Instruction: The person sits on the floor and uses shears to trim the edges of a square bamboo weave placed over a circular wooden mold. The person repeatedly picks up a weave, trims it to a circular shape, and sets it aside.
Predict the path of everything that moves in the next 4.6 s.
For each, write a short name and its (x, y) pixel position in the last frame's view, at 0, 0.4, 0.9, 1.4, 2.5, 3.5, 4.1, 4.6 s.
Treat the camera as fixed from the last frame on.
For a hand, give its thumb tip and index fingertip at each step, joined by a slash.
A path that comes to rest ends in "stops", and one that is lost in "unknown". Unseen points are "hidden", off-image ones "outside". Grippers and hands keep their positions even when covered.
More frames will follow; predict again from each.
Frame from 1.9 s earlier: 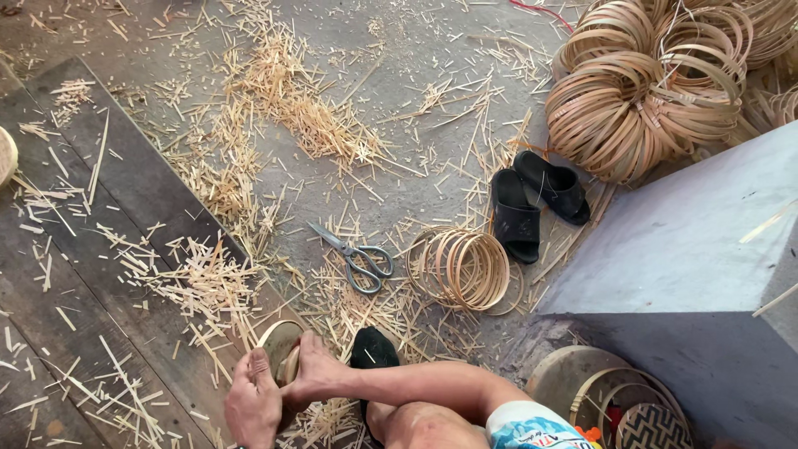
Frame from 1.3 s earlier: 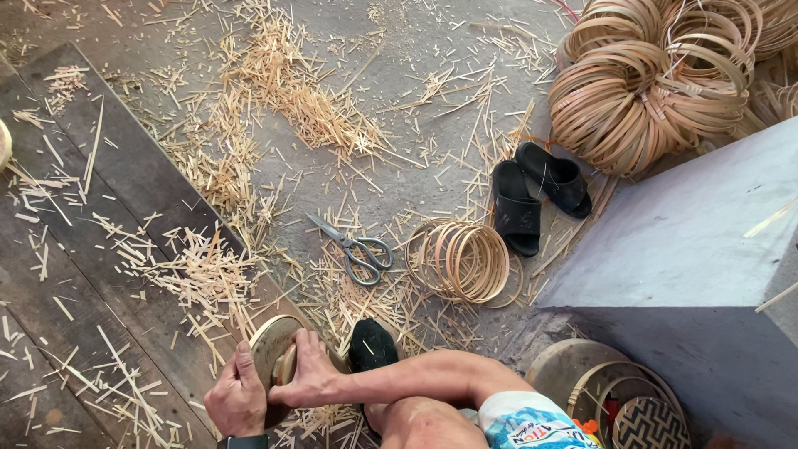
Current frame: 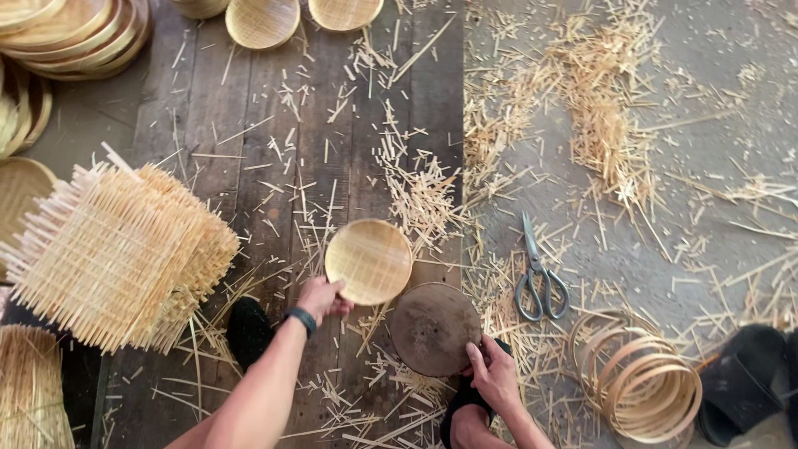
round wooden mold: (435, 329) (436, 329) (432, 331) (563, 318) (705, 424) (693, 404) (652, 320) (423, 288)
round woven bamboo tray: (369, 262) (376, 207) (350, 21) stops
bamboo weave sheet: hidden hidden hidden hidden hidden hidden (99, 276) (122, 251)
left hand: (342, 279)/(344, 283) (341, 214)/(344, 215) (379, 262)/(374, 237) (50, 428)/(47, 414) outside outside (184, 351)/(168, 342) (168, 278)/(128, 263)
right hand: (469, 346)/(471, 335) (471, 345)/(473, 335) (464, 340)/(463, 341) (584, 358)/(577, 358) outside outside (666, 376)/(659, 373) (456, 301)/(456, 305)

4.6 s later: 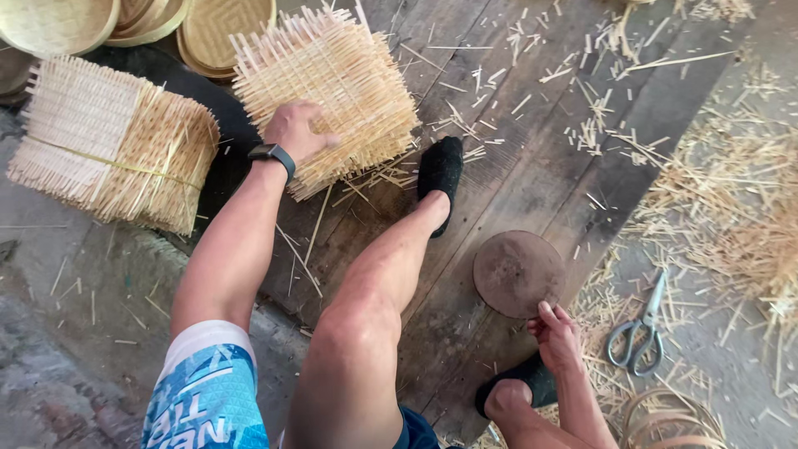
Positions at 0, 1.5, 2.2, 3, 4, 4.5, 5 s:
bamboo weave sheet: (322, 90) (494, 262) (506, 268) stops
thin bamboo hoop: hidden hidden outside (569, 348) (569, 349) (573, 290) (547, 294)
left hand: (335, 134)/(313, 102) (452, 243)/(444, 219) (479, 221)/(465, 188) (564, 290)/(559, 299) (589, 238)/(577, 272) (563, 213)/(547, 231) (558, 229)/(536, 234)
right hand: (544, 304)/(540, 307) (526, 288)/(530, 282) outside (611, 331)/(637, 326) (602, 296)/(625, 274) (666, 280)/(629, 293) (612, 278)/(615, 319)

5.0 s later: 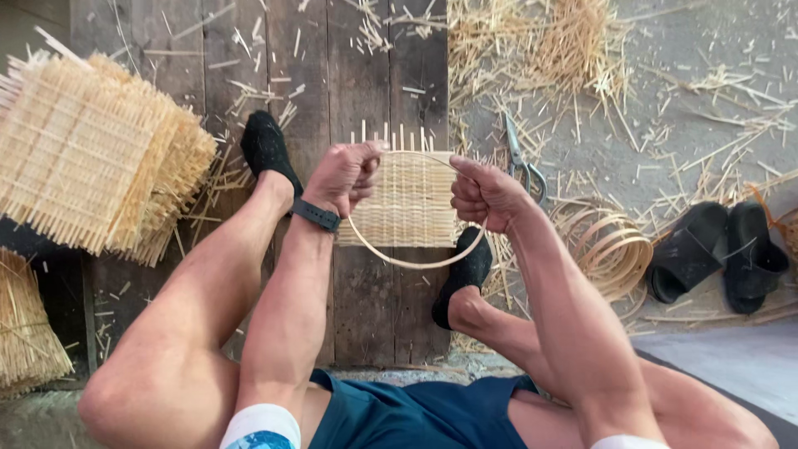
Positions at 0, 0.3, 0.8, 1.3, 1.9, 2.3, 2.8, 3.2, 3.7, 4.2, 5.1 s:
bamboo weave sheet: (401, 198) (401, 198) (401, 198) (401, 198) (401, 198) (401, 198) (408, 177) (408, 169) (396, 205) (409, 161) (397, 197)
thin bamboo hoop: (415, 210) (397, 205) (390, 196) (391, 190) (391, 194) (391, 195) (403, 187) (401, 183) (396, 204) (406, 168) (397, 197)
metal shears: (520, 165) (520, 165) (520, 165) (520, 165) (520, 165) (520, 165) (520, 165) (520, 165) (520, 165) (520, 165) (504, 189)
left hand: (383, 146)/(367, 165) (350, 137)/(354, 158) (349, 195)/(341, 188) (348, 187)/(341, 184) (351, 187)/(344, 188) (350, 192)/(343, 192) (394, 149)/(396, 142) (393, 143)/(394, 141) (393, 152)/(389, 157) (397, 181)/(395, 158) (418, 223)/(414, 176)
right hand: (457, 156)/(482, 190) (454, 163)/(445, 177) (433, 189)/(438, 181) (434, 182)/(438, 177) (432, 187)/(439, 184) (430, 187)/(433, 185) (382, 236)/(379, 177) (380, 230)/(375, 178) (406, 156)/(406, 163) (562, 139)/(564, 142) (487, 212)/(498, 216)

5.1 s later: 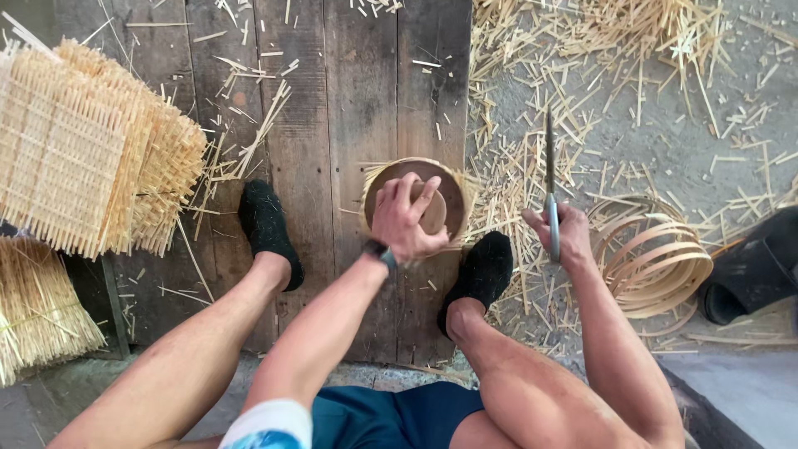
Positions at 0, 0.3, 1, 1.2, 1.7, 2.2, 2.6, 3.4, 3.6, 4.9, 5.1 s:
round wooden mold: (416, 203) (415, 206) (418, 206) (418, 205) (428, 206) (429, 201) (428, 207) (421, 204) (419, 200) (423, 205) (434, 210)
bamboo weave sheet: (416, 203) (415, 206) (416, 206) (417, 205) (427, 206) (428, 202) (427, 207) (420, 201) (418, 196) (424, 206) (436, 210)
thin bamboo hoop: (416, 203) (415, 206) (415, 207) (416, 205) (427, 206) (428, 202) (427, 207) (420, 205) (418, 201) (424, 206) (436, 210)
metal shears: (551, 193) (507, 225) (482, 195) (493, 193) (485, 188) (491, 185) (488, 184) (480, 184) (497, 185) (519, 172) (579, 172)
left hand: (439, 232)/(437, 180) (442, 236)/(414, 176) (446, 232)/(430, 177) (438, 238)/(441, 182) (444, 238)/(446, 181) (446, 228)/(435, 175) (433, 239)/(448, 188) (442, 228)/(439, 176) (444, 228)/(427, 170) (441, 237)/(450, 180) (438, 167)/(428, 145)
right hand: (526, 218)/(540, 221) (481, 236)/(485, 254) (506, 206)/(524, 203) (506, 208)/(531, 201) (501, 207)/(527, 191) (520, 202)/(530, 187) (519, 198)/(530, 182) (498, 203)/(524, 182) (527, 192)/(536, 189) (527, 194)/(546, 197) (559, 199)/(570, 200)

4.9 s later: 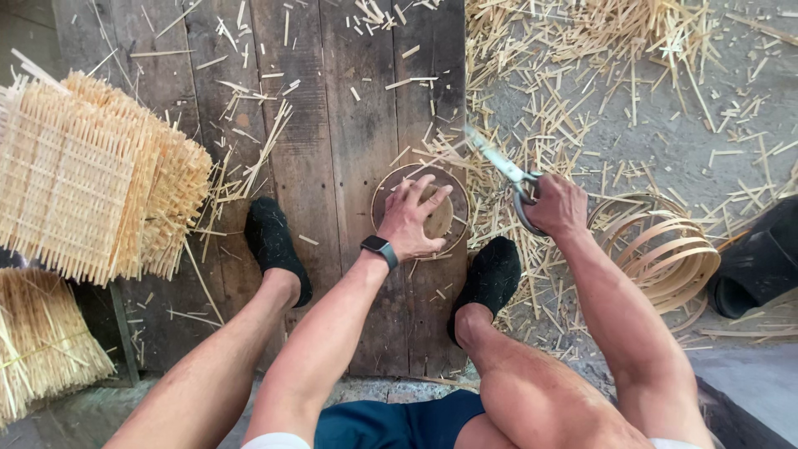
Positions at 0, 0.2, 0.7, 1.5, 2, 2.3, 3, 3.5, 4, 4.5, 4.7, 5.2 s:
round wooden mold: (420, 212) (431, 216) (440, 224) (438, 202) (430, 192) (433, 188) (464, 226) (540, 226) (481, 214) (417, 184) (422, 175) (435, 170)
bamboo weave sheet: (420, 212) (431, 216) (440, 224) (439, 206) (430, 196) (433, 192) (435, 209) (412, 185) outside stops
thin bamboo hoop: (420, 212) (431, 216) (440, 224) (439, 206) (430, 196) (433, 192) (435, 209) (412, 185) outside stops
metal shears: (512, 173) (572, 170) (600, 158) stops
bamboo weave sheet: hidden hidden hidden hidden hidden hidden hidden hidden hidden (2, 200) (2, 200) (40, 188)
left hand: (440, 243)/(445, 186) (432, 175)/(422, 154) (463, 175)/(453, 167) (393, 191)/(399, 193) (410, 219)/(418, 214) (416, 219)/(417, 213) (407, 191)/(407, 181) (371, 196)/(374, 194) (447, 193)/(459, 204) (242, 150)/(208, 121) (148, 189)/(41, 168) (137, 206)/(94, 194)
right hand: (522, 195)/(541, 198) (554, 199)/(565, 198) (485, 205)/(487, 209) (487, 212)/(485, 214) (468, 217)/(467, 217) (464, 217)/(463, 214) (467, 230)/(473, 210) (563, 239)/(552, 218) (525, 217)/(497, 205) (460, 206)/(450, 211) (471, 207)/(460, 211) (481, 201)/(471, 205)

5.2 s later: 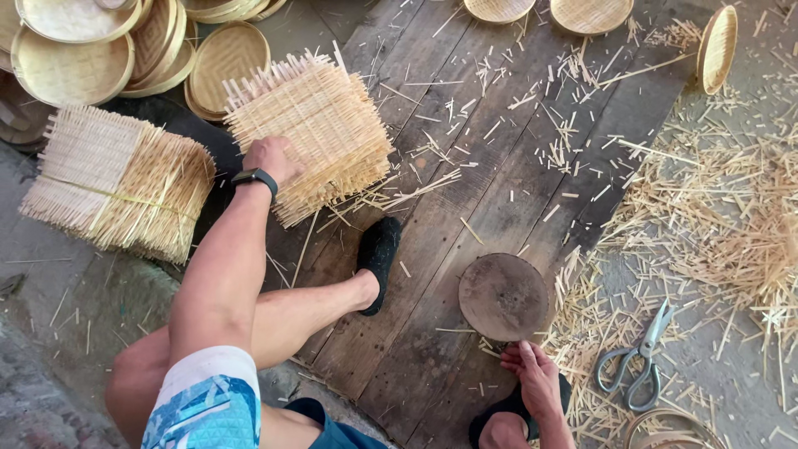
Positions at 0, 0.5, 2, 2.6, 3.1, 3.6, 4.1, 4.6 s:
bamboo weave sheet: (305, 125) (314, 128) (485, 293) (518, 297) stops
thin bamboo hoop: hidden hidden outside outside (701, 379) (598, 320) (571, 305) (544, 280)
left hand: (309, 170)/(290, 144) (267, 158)/(256, 158) (446, 269)/(435, 248) (581, 305)/(582, 286) (641, 279)/(647, 304) (566, 227)/(549, 247) (541, 225)/(525, 243) (501, 215)/(486, 236)
right hand: (526, 343)/(514, 342) (525, 348)/(514, 348) outside outside outside/(785, 386) (698, 328)/(646, 338) (667, 318)/(645, 355) (633, 301)/(609, 321)

